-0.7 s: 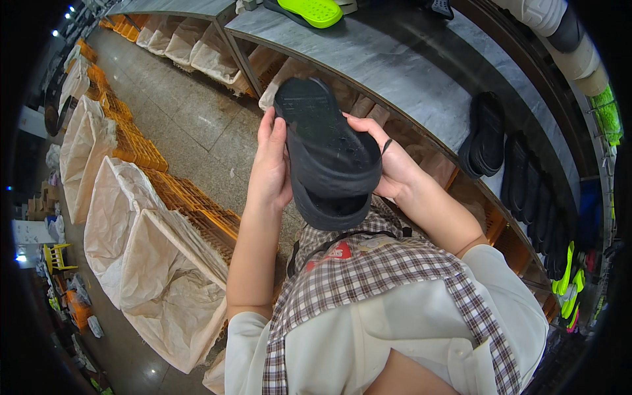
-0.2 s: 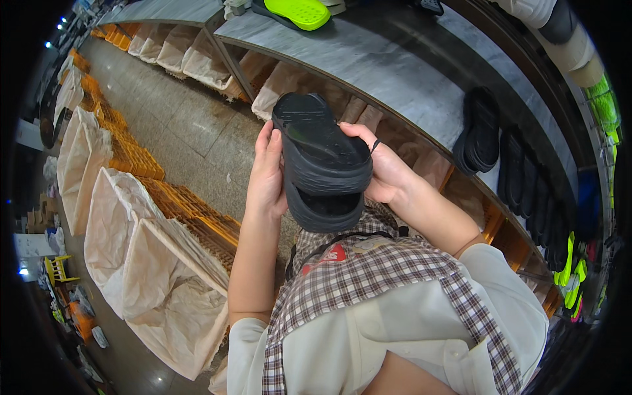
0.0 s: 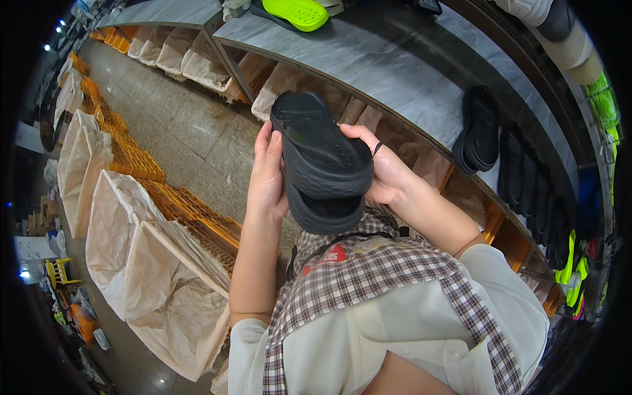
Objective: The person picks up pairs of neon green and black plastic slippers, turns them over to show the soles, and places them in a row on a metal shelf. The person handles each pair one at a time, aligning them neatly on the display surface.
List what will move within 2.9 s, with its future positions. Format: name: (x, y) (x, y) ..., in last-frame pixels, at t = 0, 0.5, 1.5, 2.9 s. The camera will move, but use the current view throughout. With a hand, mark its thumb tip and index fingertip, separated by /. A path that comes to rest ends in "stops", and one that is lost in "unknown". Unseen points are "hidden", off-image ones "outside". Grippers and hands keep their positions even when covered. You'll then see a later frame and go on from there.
pair of black plastic slippers: (322, 161) (324, 138) (342, 157) (459, 96)
left hand: (273, 134)/(276, 122) (317, 190)/(316, 159) (338, 158)/(334, 138) (294, 179)/(293, 166)
right hand: (345, 122)/(317, 135) (347, 126)/(344, 103) (360, 136)/(359, 126) (408, 110)/(406, 95)

